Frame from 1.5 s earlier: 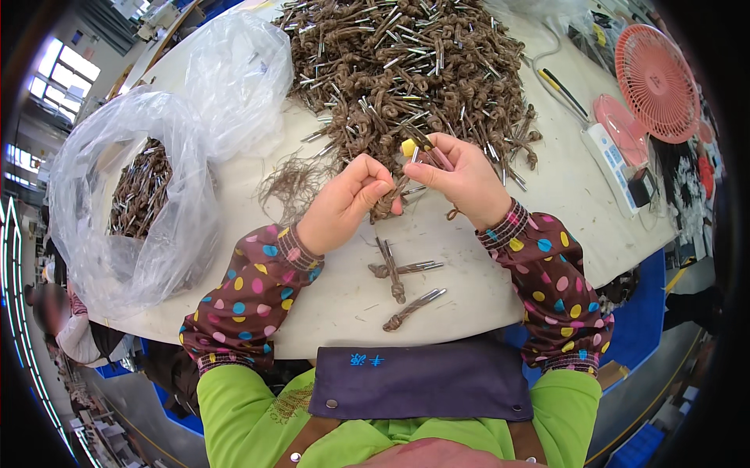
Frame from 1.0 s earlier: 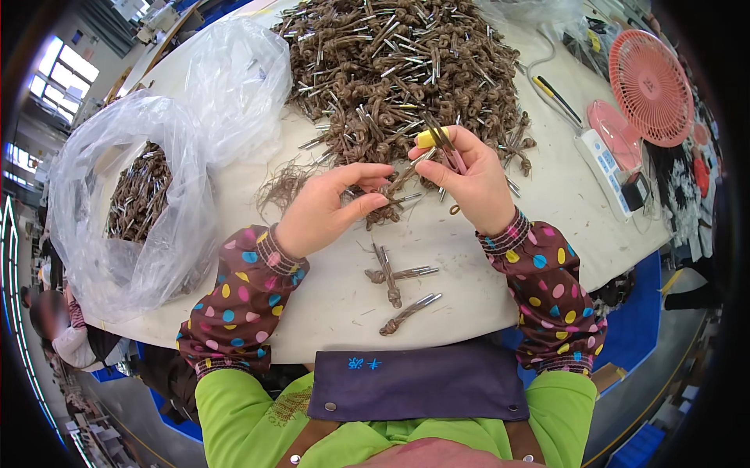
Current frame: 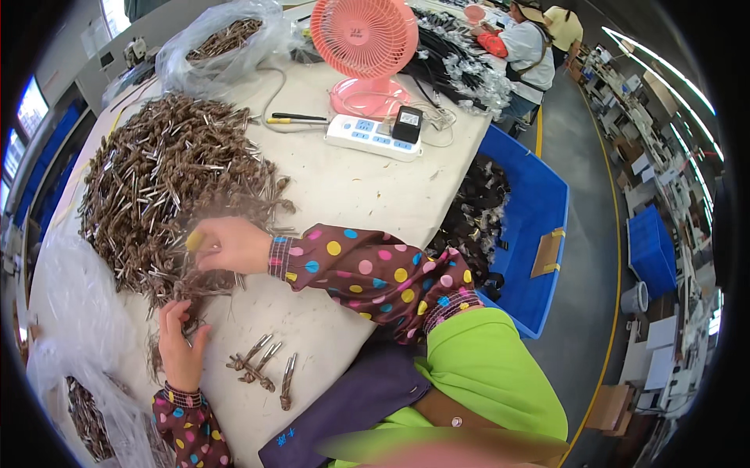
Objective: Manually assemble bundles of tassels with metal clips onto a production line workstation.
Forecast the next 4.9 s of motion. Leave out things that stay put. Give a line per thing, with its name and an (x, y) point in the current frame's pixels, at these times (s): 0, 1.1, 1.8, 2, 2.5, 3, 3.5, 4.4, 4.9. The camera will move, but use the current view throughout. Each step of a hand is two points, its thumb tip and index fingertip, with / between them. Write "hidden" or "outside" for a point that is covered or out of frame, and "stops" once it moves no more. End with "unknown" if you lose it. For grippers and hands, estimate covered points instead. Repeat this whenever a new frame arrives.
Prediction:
pink-handled thread snips: (206, 249) (218, 287) (209, 292) (204, 270) (215, 265) (215, 278) (218, 285) (221, 278) (219, 287)
brown knotted cord with metal tips: hidden (201, 306) (185, 299) (184, 306) (190, 302) (190, 299) (196, 301) stops
left hand: (204, 330)/(186, 304) (197, 313)/(196, 293) (173, 309)/(180, 309) (175, 315)/(180, 311) (194, 316)/(170, 296) (182, 310)/(171, 298) (188, 311)/(180, 301) (176, 310)/(166, 297) (184, 312)/(179, 308)
right hand: (202, 268)/(195, 247) (206, 304)/(192, 280) (197, 304)/(203, 285) (195, 284)/(199, 268) (203, 286)/(201, 275) (204, 294)/(201, 278) (206, 299)/(206, 290) (209, 292)/(209, 280) (206, 306)/(204, 291)

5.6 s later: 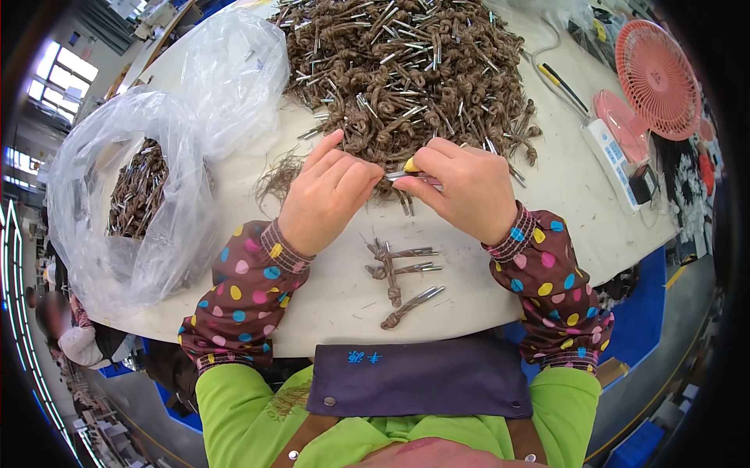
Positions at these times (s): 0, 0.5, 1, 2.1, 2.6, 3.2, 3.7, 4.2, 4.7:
pink-handled thread snips: (417, 178) (418, 172) (425, 160) (418, 165) (431, 153) (397, 180) (423, 171) (418, 179) (424, 172)
brown knotted cord with metal tips: (391, 187) (378, 173) (400, 173) (394, 180) (383, 178) (384, 182) (379, 165) (388, 176) (388, 176)
left hand: (374, 177)/(374, 172) (356, 164)/(352, 156) (365, 168)/(375, 147) (358, 172)/(359, 167) (357, 170)/(358, 160) (369, 181)/(370, 171) (348, 153)/(348, 146) (366, 184)/(384, 158) (368, 178)/(377, 165)
right hand: (402, 184)/(428, 175) (397, 186)/(414, 156) (409, 168)/(410, 172) (406, 174)/(407, 186) (414, 160)/(435, 146) (403, 187)/(418, 178) (402, 182)/(404, 165) (406, 190)/(410, 174) (402, 184)/(403, 170)

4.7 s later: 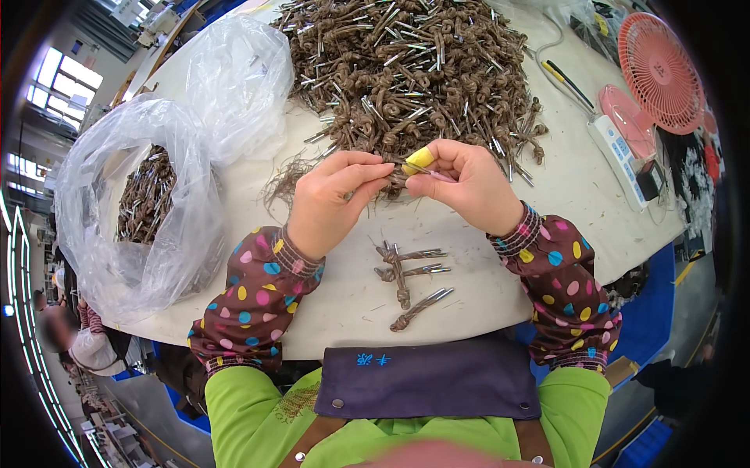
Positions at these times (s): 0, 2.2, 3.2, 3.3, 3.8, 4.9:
pink-handled thread snips: (431, 173) (420, 190) (435, 165) (435, 166) (420, 190) (425, 185)
brown knotted cord with metal tips: (396, 178) (384, 180) (391, 177) (388, 178) (377, 205) (390, 217)
left hand: (376, 181)/(384, 167) (378, 181)/(380, 180) (362, 163)/(365, 163) (358, 161)/(362, 160) (374, 172)/(377, 171) (388, 195)/(392, 199)
right hand: (410, 185)/(410, 172) (407, 201)/(423, 184) (419, 179)/(419, 169) (422, 178)/(422, 167) (408, 205)/(409, 187) (406, 196)/(405, 177)

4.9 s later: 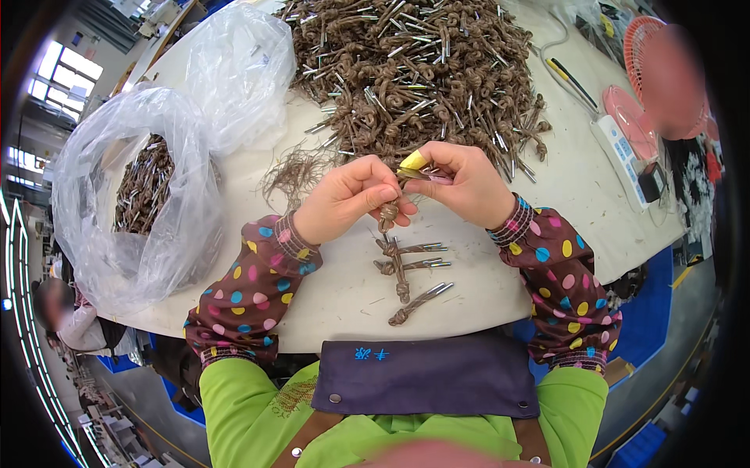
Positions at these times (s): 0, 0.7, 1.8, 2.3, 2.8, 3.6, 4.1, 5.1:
pink-handled thread snips: (427, 177) (423, 182) (458, 126) (454, 138) (436, 145) (423, 171) (434, 153) (423, 173)
brown knotted cord with metal tips: (390, 208) (383, 175) (411, 149) (403, 151) (412, 176) (408, 190) (420, 182) (379, 160)
left hand: (389, 186)/(393, 191) (381, 174)/(378, 172) (386, 214)/(389, 203) (384, 176)/(386, 149) (395, 194)/(401, 167) (396, 198)/(398, 194) (387, 175)/(400, 155) (370, 167)/(372, 163)
right hand: (407, 188)/(406, 168) (404, 187)/(424, 178) (435, 135)/(438, 120) (424, 141)/(430, 121) (413, 152)/(418, 134) (406, 178)/(410, 142) (419, 161)/(413, 131) (411, 178)/(425, 167)

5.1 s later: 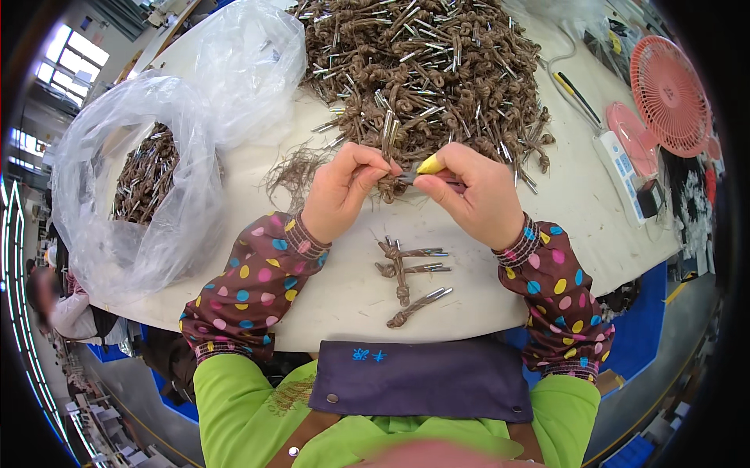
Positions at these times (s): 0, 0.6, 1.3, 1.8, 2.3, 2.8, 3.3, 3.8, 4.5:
pink-handled thread snips: (430, 179) (415, 185) (466, 146) (416, 208) (453, 162) (466, 153) (435, 135) (403, 142) (430, 154)
brown knotted cord with metal tips: (388, 164) (389, 169) (432, 172) (424, 217) stops
brown knotted cord with metal tips: hidden hidden hidden hidden (386, 156) (417, 152) (371, 130) (369, 130) (401, 136)
left hand: (378, 170)/(380, 166) (383, 174)/(386, 170) (347, 165)/(348, 154) (375, 191)/(369, 147) (353, 183)/(347, 173) (407, 179)/(416, 135) (355, 148)/(361, 131) (347, 146)/(354, 132) (375, 148)/(378, 128)
right hand: (418, 183)/(433, 173) (410, 194)/(436, 187) (432, 160)/(436, 140) (409, 217)/(406, 186) (432, 170)/(435, 146) (442, 160)/(440, 144) (424, 144)/(434, 125) (391, 147)/(398, 132) (416, 163)/(427, 143)

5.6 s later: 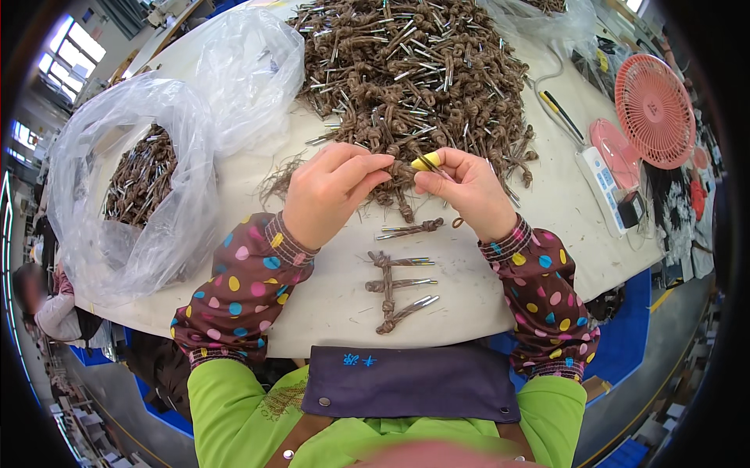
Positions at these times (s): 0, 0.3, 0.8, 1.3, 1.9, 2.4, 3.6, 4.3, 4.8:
pink-handled thread snips: (436, 170) (435, 169) (431, 171) (431, 169) (428, 172) (409, 172) (430, 171) (442, 177) (423, 184)
brown knotted cord with metal tips: (402, 173) (400, 175) (398, 176) (399, 177) (391, 177) (389, 185) (397, 164) (400, 181) (406, 204)
left hand: (384, 179)/(385, 160) (374, 170)/(377, 162) (319, 134)/(315, 126) (372, 170)/(377, 162) (371, 168)/(371, 161) (374, 170)/(373, 162) (393, 184)/(389, 144) (371, 164)/(375, 159) (382, 177)/(384, 173)
right hand: (417, 178)/(413, 172) (416, 179)/(411, 177) (418, 179)/(417, 185) (419, 179)/(417, 184) (411, 177)/(432, 163) (407, 181)/(427, 172) (411, 175)/(417, 169) (414, 177)/(425, 172) (409, 190)/(433, 178)

